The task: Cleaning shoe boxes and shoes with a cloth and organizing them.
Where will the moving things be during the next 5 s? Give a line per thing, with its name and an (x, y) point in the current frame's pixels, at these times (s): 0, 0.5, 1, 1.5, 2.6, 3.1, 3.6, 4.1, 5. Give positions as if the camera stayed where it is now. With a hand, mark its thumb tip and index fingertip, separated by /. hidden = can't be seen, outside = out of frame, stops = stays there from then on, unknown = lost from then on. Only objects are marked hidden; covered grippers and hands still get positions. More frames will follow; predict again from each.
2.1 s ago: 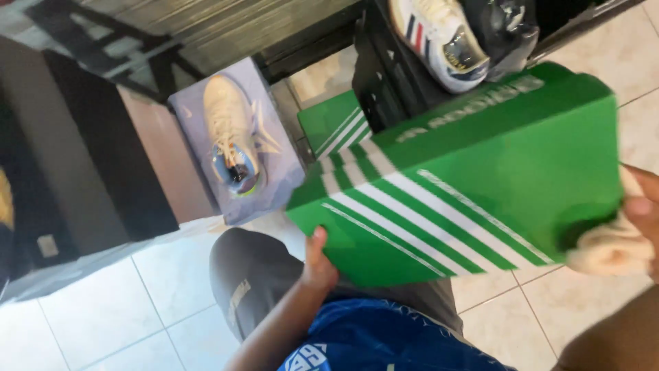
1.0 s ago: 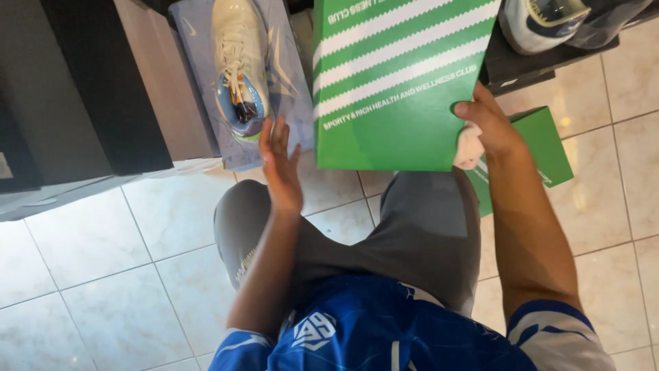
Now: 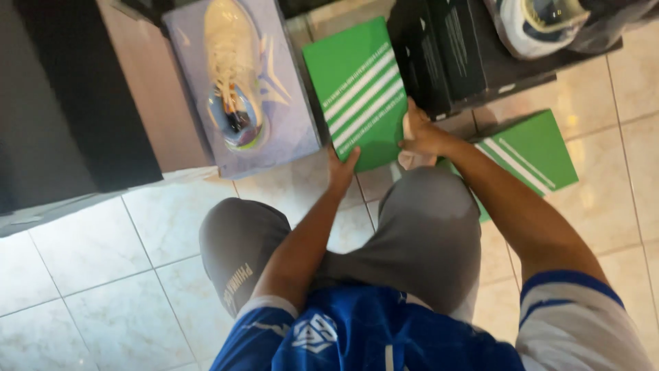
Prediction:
green shoe box with white stripes: (358, 95) (368, 89) (372, 88) (380, 86) (380, 86) hidden hidden hidden hidden
green shoe box with white stripes: (520, 160) (520, 160) (520, 160) (520, 160) (453, 176) (424, 168) (349, 163) (349, 141) (355, 142)
pale peach cloth: (412, 149) (424, 137) (424, 140) (516, 173) (491, 224) (463, 225) (373, 217) (374, 164) (393, 156)
left hand: (363, 145)/(343, 138) (349, 130)/(345, 128) (344, 122)/(338, 121) (361, 153)/(349, 141) (429, 189)/(406, 160) (401, 173)/(381, 146) (320, 200)/(314, 191) (345, 157)/(341, 152) (340, 144)/(336, 136)
right hand: (399, 146)/(410, 97) (424, 129)/(436, 130) (432, 126)/(426, 138) (528, 162)/(533, 142) (501, 203)/(498, 205) (471, 205)/(471, 206) (376, 203)/(379, 184) (380, 151)/(384, 142) (407, 141)/(396, 139)

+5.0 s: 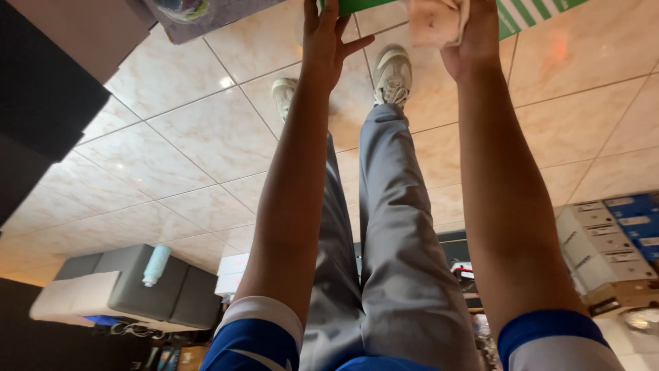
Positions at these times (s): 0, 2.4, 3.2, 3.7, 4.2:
green shoe box with white stripes: (360, 5) outside hidden hidden hidden
green shoe box with white stripes: (535, 12) (497, 95) outside outside outside
pale peach cloth: (437, 23) (567, 119) (467, 24) outside outside
left hand: (330, 4)/outside (412, 121)/(394, 108) (225, 18)/(256, 23) outside outside
right hand: outside (566, 104)/(587, 77) unknown

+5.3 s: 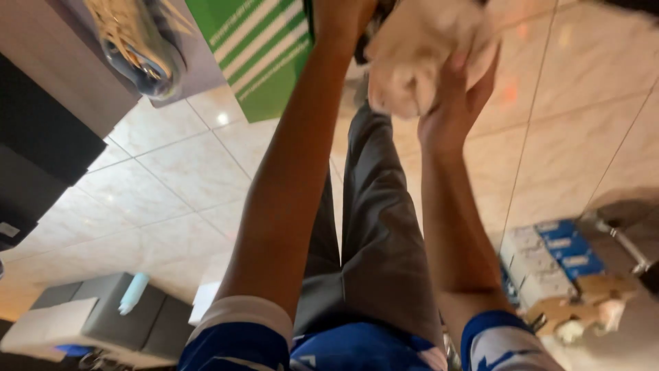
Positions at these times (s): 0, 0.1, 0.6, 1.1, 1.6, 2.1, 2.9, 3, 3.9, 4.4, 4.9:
green shoe box with white stripes: (257, 52) (257, 52) (257, 52) (257, 52) (257, 52) (257, 52) (257, 52) (257, 52) (257, 52) (304, 15) (297, 2)
pale peach cloth: (417, 57) (425, 94) hidden hidden hidden hidden hidden hidden (320, 77) (354, 95) (346, 74)
white sneaker with navy and red stripes: (373, 26) (361, 36) outside hidden hidden hidden hidden outside outside outside outside
left hand: (368, 26)/outside (354, 30)/outside outside/(223, 335) unknown
right hand: (455, 60)/(480, 25) (458, 102)/(483, 67) unknown

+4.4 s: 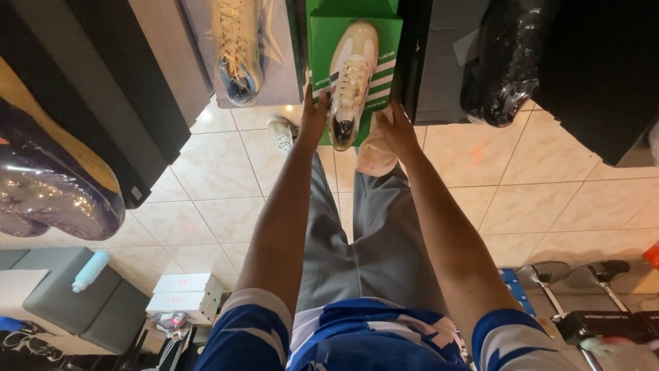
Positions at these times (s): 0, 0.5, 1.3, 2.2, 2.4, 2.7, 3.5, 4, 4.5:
green shoe box with white stripes: (355, 77) (353, 66) (359, 60) (341, 44) stops
pale peach cloth: (377, 153) (376, 135) (382, 126) (474, 132) (479, 139) (417, 149) (272, 144) outside hidden
cream sneaker with orange sole and blue collar: (238, 46) (238, 46) (238, 46) (238, 46) (238, 46) (238, 46) (223, 100) outside hidden
black plastic-wrapped shoe: (507, 62) (507, 62) (507, 62) (476, 42) (477, 52) (499, 48) stops
left hand: (324, 90)/(308, 83) (312, 80)/(311, 75) (316, 83)/(324, 84) (482, 74)/(453, 43) (481, 79)/(454, 44) (367, 89)/(362, 64) (253, 164)/(209, 133) outside/(163, 363) unknown
right hand: (378, 110)/(389, 96) (388, 98)/(394, 84) (392, 98)/(386, 95) (486, 97)/(510, 73) (496, 106)/(513, 82) (429, 121)/(439, 86) (295, 127)/(299, 103) outside unknown

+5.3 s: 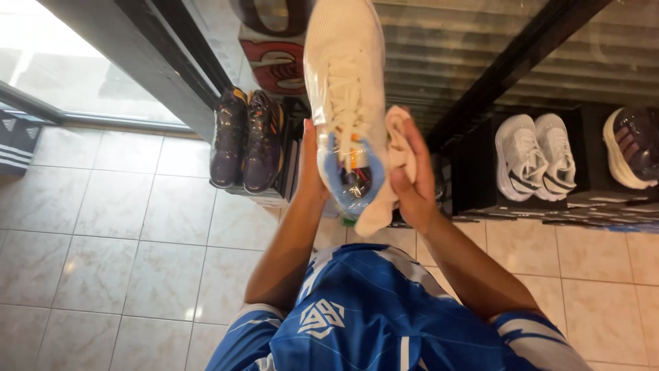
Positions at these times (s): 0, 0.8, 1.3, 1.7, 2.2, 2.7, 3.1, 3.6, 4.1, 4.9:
pale peach cloth: (391, 170) (376, 220) (426, 89) (421, 221) (388, 222) (425, 167) (352, 233) (371, 236) (319, 240) (301, 184)
cream sneaker with orange sole and blue collar: (347, 103) (351, 108) (393, 132) (362, 129) (386, 138) (371, 136) (352, 107) (351, 162) (291, 177) (297, 149)
left hand: (302, 128)/(332, 111) (341, 144)/(325, 104) (360, 192)/(358, 134) (342, 166)/(352, 131) (305, 141)/(330, 71) (321, 158)/(331, 82) (329, 171)/(325, 90) (319, 230)/(308, 171) (296, 204)/(282, 180) (302, 162)/(288, 144)
right hand: (394, 163)/(409, 118) (362, 196)/(354, 154) (426, 28)/outside (380, 190)/(378, 149) (390, 223)/(424, 177) (448, 126)/(465, 71) (375, 217)/(404, 155) (351, 195)/(333, 185) (313, 209)/(315, 203) (307, 167)/(308, 162)

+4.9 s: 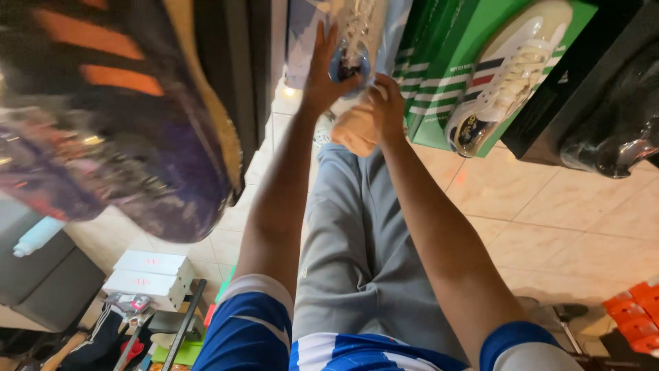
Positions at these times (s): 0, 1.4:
pale peach cloth: (356, 128) (410, 317)
cream sneaker with orange sole and blue collar: (357, 39) (471, 290)
dark purple sneaker with orange stripes: (134, 113) (387, 244)
left hand: (364, 77)/(338, 28) (377, 260)/(340, 219)
right hand: (373, 91)/(375, 75) (409, 346)/(433, 283)

